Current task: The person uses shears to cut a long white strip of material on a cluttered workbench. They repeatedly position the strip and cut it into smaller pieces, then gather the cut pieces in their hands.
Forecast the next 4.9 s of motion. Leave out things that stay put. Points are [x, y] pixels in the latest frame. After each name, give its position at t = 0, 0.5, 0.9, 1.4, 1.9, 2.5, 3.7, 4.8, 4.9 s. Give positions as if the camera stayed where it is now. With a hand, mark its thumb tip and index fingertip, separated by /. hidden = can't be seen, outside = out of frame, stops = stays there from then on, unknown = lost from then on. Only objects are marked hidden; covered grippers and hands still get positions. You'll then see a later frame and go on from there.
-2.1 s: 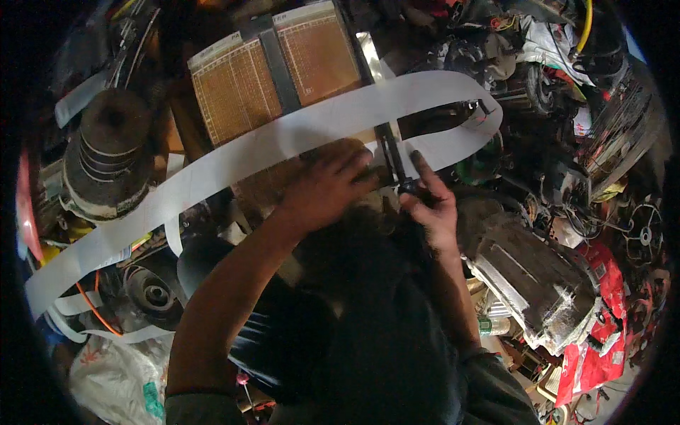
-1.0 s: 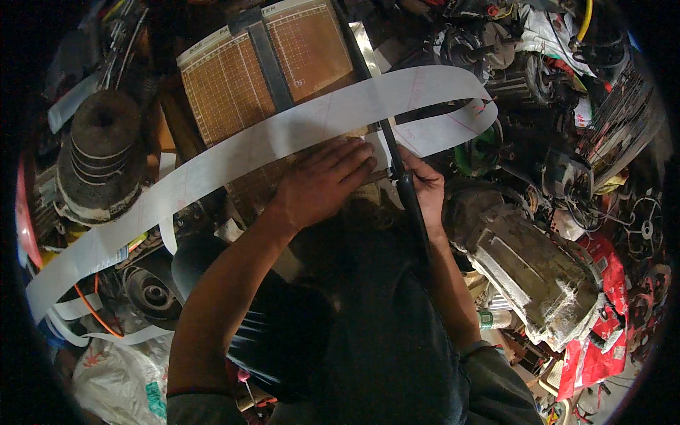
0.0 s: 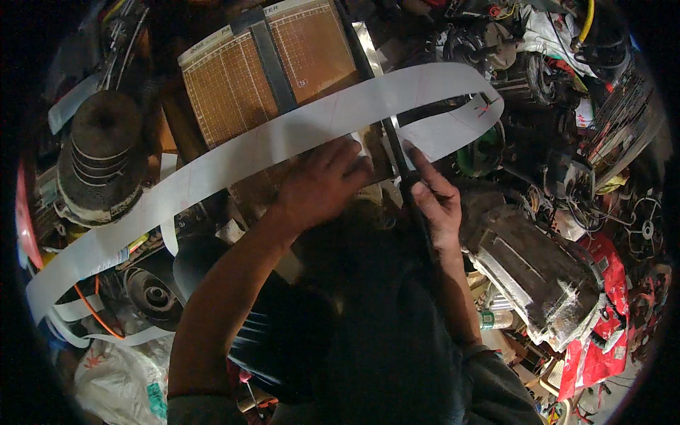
pile of small white paper pieces: [357, 141] hidden hidden hidden [362, 143] hidden [366, 156] hidden hidden
right hand: [411, 189]/[412, 153] [407, 162]/[404, 148] [403, 166]/[401, 151] [399, 184]/[406, 148] [414, 180]/[411, 154] [402, 165]/[400, 148] [414, 172]/[406, 153] [401, 165]/[401, 147] [411, 167]/[413, 145]

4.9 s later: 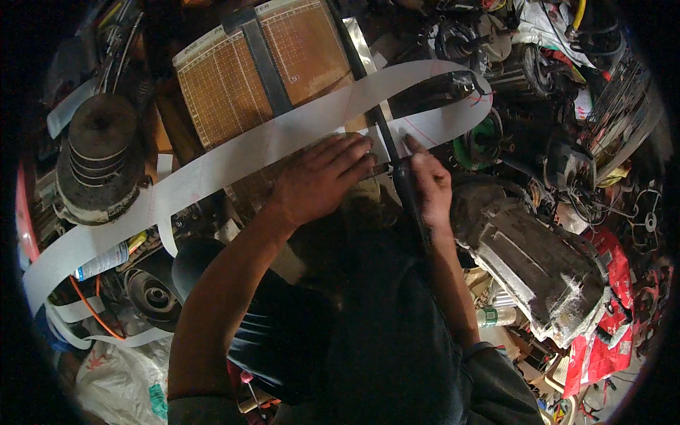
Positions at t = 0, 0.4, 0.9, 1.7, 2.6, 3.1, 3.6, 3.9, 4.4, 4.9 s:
pile of small white paper pieces: hidden hidden [334, 132] hidden [359, 141] hidden hidden hidden hidden hidden
right hand: [407, 161]/[409, 139] [387, 178]/[396, 140] [408, 155]/[396, 174] [397, 158]/[394, 140] [413, 166]/[405, 158] [416, 160]/[395, 182] [413, 144]/[414, 125] [403, 150]/[405, 131] [399, 153]/[401, 135] [389, 181]/[396, 139]

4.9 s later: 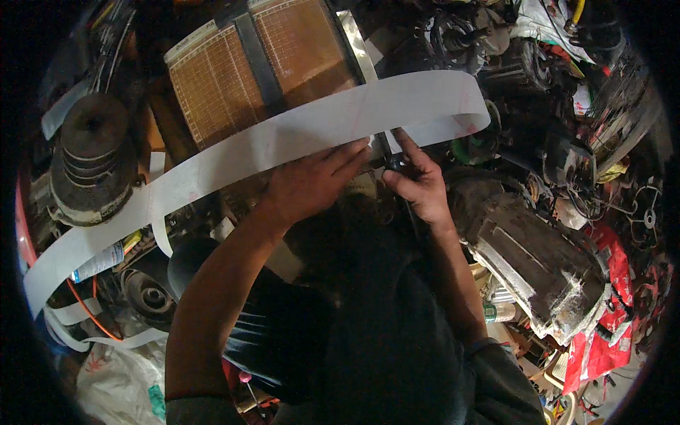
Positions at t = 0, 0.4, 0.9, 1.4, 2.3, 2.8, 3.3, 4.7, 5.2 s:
long white paper strip: [287, 136] [281, 134] [280, 132] [280, 136] [278, 141] stops
right hand: [384, 175]/[390, 132] [398, 175]/[400, 135] [397, 148]/[393, 136] [392, 146]/[390, 132] [390, 172]/[395, 134] [398, 148]/[388, 150] [392, 151]/[390, 132] [411, 146]/[387, 146] [416, 147]/[391, 133]

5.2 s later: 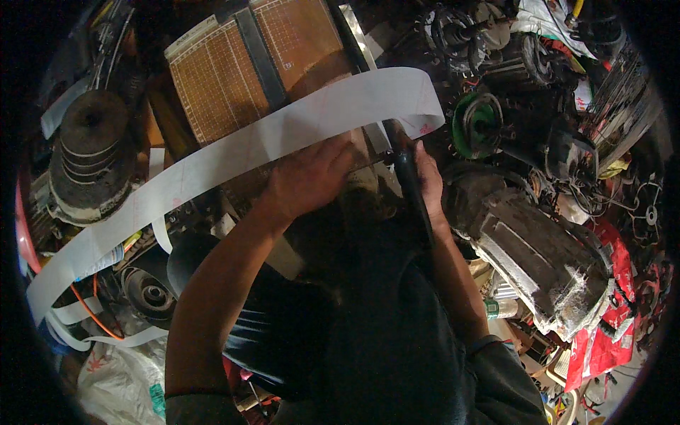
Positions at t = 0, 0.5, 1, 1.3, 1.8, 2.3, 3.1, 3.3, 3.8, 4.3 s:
long white paper strip: [276, 136] [277, 140] [278, 141] [280, 141] [277, 150] [272, 153] [277, 147] stops
right hand: [420, 142]/[395, 128] [400, 143]/[395, 137] [405, 144]/[399, 132] [390, 165]/[394, 132] [404, 160]/[395, 161] [405, 144]/[400, 145] [401, 145]/[395, 137] stops

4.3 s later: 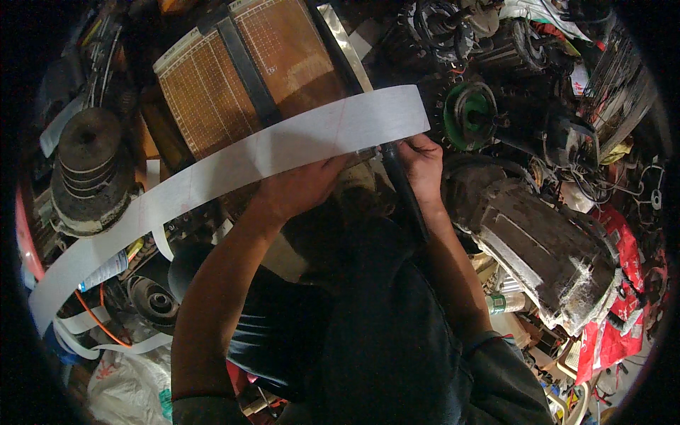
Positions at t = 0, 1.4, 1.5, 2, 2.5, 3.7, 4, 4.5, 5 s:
long white paper strip: [271, 151] [249, 142] [244, 139] outside [211, 87] [249, 15] [274, 8] [276, 29] [275, 28]
pile of small white paper pieces: hidden [312, 166] [312, 166] [312, 166] [312, 166] [276, 145] [269, 152] stops
left hand: [336, 172]/[349, 149] [193, 155]/[215, 136] [128, 167]/[147, 142] outside [45, 130]/[46, 116] [328, 187]/[331, 143] [338, 176]/[352, 147] [337, 168]/[350, 146] [338, 167]/[351, 146]
right hand: [390, 139]/[386, 137] [410, 138]/[405, 135] [412, 139]/[408, 133] [402, 140]/[403, 123] [402, 138]/[401, 122] [390, 138]/[397, 114] [377, 142]/[382, 116] stops

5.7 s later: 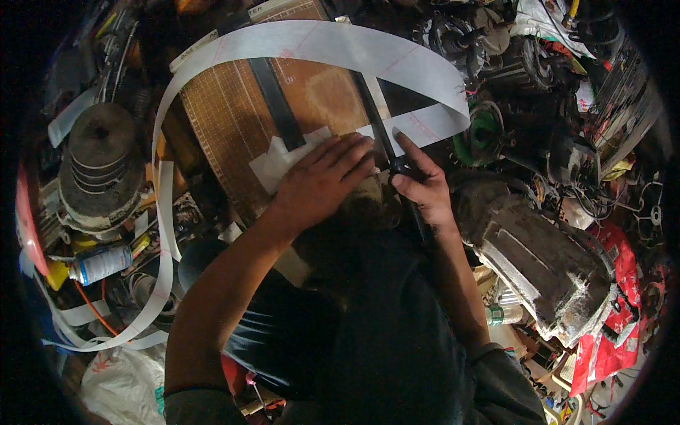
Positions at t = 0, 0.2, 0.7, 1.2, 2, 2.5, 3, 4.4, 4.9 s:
right hand: [393, 180]/[397, 137] [389, 180]/[393, 141] [416, 155]/[391, 165] [395, 156]/[394, 138] [400, 157]/[402, 133] [386, 175]/[394, 132] [408, 151]/[385, 151] [394, 174]/[402, 132] [409, 168]/[405, 138]

